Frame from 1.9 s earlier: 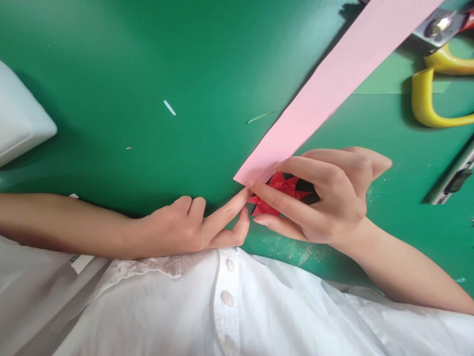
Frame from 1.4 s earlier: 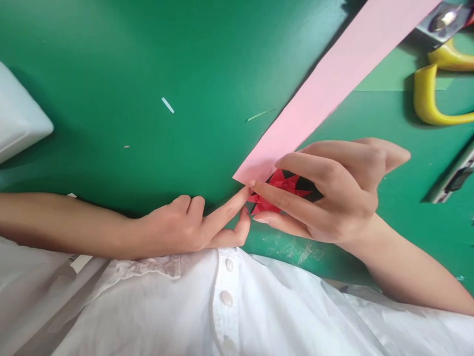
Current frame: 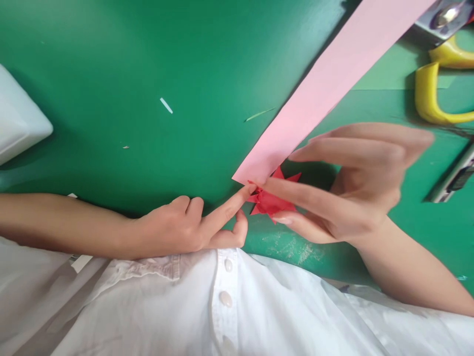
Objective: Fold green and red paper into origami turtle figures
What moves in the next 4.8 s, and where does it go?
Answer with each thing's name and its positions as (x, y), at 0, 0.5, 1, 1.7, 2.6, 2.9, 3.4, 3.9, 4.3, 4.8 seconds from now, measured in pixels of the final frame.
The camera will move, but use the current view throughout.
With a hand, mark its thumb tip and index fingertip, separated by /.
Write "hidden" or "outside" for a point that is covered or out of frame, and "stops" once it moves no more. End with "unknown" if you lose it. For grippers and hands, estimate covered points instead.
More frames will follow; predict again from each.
red origami turtle: (273, 199) (272, 196) (278, 196) (297, 229) (312, 210) (319, 205) (352, 187) (352, 187) (355, 188) (357, 186)
long pink paper strip: (327, 79) (327, 79) (338, 66) (393, 100) (269, 157) (251, 172) (257, 167) (231, 179) (242, 181) (241, 182)
left hand: (211, 210)/(231, 212) (224, 216)/(227, 211) (224, 204)/(234, 192) (213, 194)/(218, 195) (215, 200)/(248, 182) (219, 203)/(247, 189) (241, 203)/(263, 182) (289, 177)/(277, 178) (284, 176)/(298, 174) (286, 188)/(324, 170)
right hand: (276, 213)/(260, 176) (275, 195)/(279, 167) (263, 209)/(285, 171) (315, 218)/(322, 223) (326, 201)/(339, 212) (323, 197)/(360, 204) (350, 179)/(412, 162) (351, 173)/(394, 161) (349, 175)/(402, 158) (351, 174)/(398, 159)

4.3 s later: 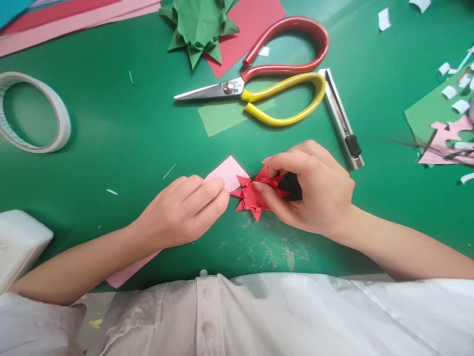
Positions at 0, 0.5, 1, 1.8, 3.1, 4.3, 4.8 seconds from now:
left hand: (216, 200)/(225, 195) (224, 208)/(238, 185) (224, 206)/(243, 188) (222, 203)/(241, 186) (228, 213)/(241, 184) stops
right hand: (259, 181)/(258, 167) (258, 180)/(257, 168) (258, 180)/(257, 171) (258, 184)/(253, 171) (250, 188)/(237, 172) (259, 188)/(239, 171) (270, 183)/(249, 166)

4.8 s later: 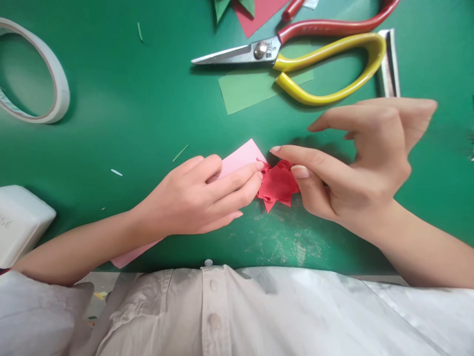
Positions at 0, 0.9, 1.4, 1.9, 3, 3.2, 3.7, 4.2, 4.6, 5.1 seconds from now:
red origami turtle: (278, 184) (281, 183) (298, 181) (345, 116) (377, 20) stops
long pink paper strip: (194, 204) (192, 204) (190, 205) (193, 195) (169, 176) (169, 174) (175, 174) hidden hidden (67, 190)
left hand: (239, 201)/(257, 176) (234, 193)/(253, 173) (229, 183)/(239, 161) (204, 211)/(214, 181) (184, 180)/(203, 168) (184, 180)/(202, 167) (193, 180)/(197, 162) unknown
right hand: (296, 172)/(271, 152) (270, 186)/(289, 163) (290, 179)/(312, 166) (349, 110)/(400, 78) (263, 170)/(275, 148) (262, 171)/(274, 149) (264, 168)/(274, 165) (275, 167)/(288, 145) (227, 251)/(240, 201) (262, 218)/(255, 216)

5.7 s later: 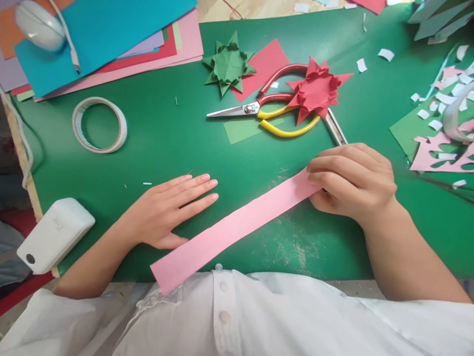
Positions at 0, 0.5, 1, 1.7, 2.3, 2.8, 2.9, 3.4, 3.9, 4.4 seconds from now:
long pink paper strip: (237, 224) (261, 183) (259, 177) (249, 180) (232, 184) (207, 183) (205, 182) (197, 183) (188, 185) (191, 195)
left hand: (198, 241)/(217, 198) (190, 251)/(200, 214) (189, 196)/(195, 205) (188, 199)/(188, 207) (185, 195)/(182, 196) (165, 183)/(166, 193) (165, 182)/(166, 192) (167, 183)/(169, 184) (166, 182)/(169, 187) (163, 189)/(170, 197)
right hand: (315, 175)/(313, 184) (318, 152)/(342, 164) (293, 176)/(311, 172) (208, 194)/(212, 196) (191, 189)/(200, 189) (193, 180)/(200, 182) (189, 181)/(200, 181) (175, 173)/(207, 182) (177, 179)/(201, 185) (196, 198)/(213, 210)

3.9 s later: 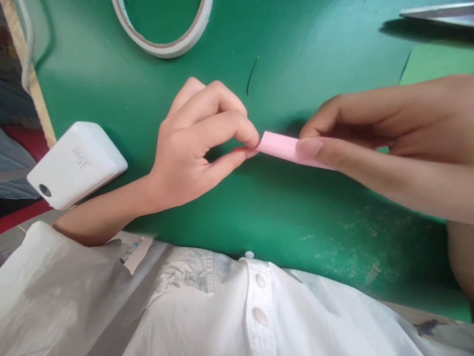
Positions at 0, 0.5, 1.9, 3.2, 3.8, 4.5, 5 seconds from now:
long pink paper strip: (300, 152) (282, 170) (265, 161) (262, 160) (264, 159) stops
left hand: (260, 137)/(253, 148) (235, 148)/(238, 162) (246, 151)/(228, 159) (244, 148)/(232, 158) (232, 187)/(244, 175) (234, 193)/(244, 179) (234, 190)/(240, 178)
right hand: (301, 138)/(300, 157) (287, 177)/(308, 201) (266, 145)/(307, 170) (269, 155)/(312, 168) (267, 154)/(311, 167) (269, 150)/(310, 167) (272, 147)/(315, 171)

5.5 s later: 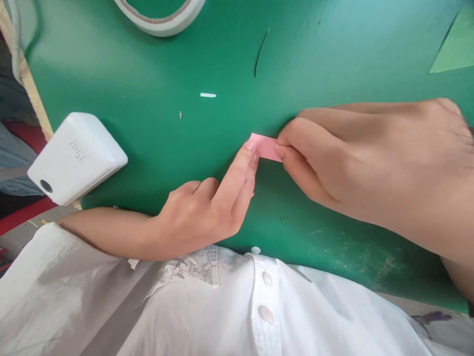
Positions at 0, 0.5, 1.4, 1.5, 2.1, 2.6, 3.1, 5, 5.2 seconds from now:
long pink paper strip: (273, 149) (279, 149) (301, 156) (303, 157) (304, 158) (308, 158) (308, 158) (365, 172) (365, 171)
left hand: (237, 191)/(263, 164) (249, 204)/(263, 165) (259, 204)/(264, 156) (260, 199)/(261, 155) (271, 207)/(265, 158) (274, 223)/(277, 161) (279, 220)/(281, 160) (283, 230)/(300, 160) (284, 225)/(301, 159)
right hand: (278, 141)/(328, 159) (305, 140)/(329, 159) (368, 149)/(350, 172) (368, 149)/(349, 169) (348, 145)/(342, 169) (345, 144)/(345, 169) (339, 147)/(346, 167) (410, 159)/(440, 194) (430, 165)/(419, 188)

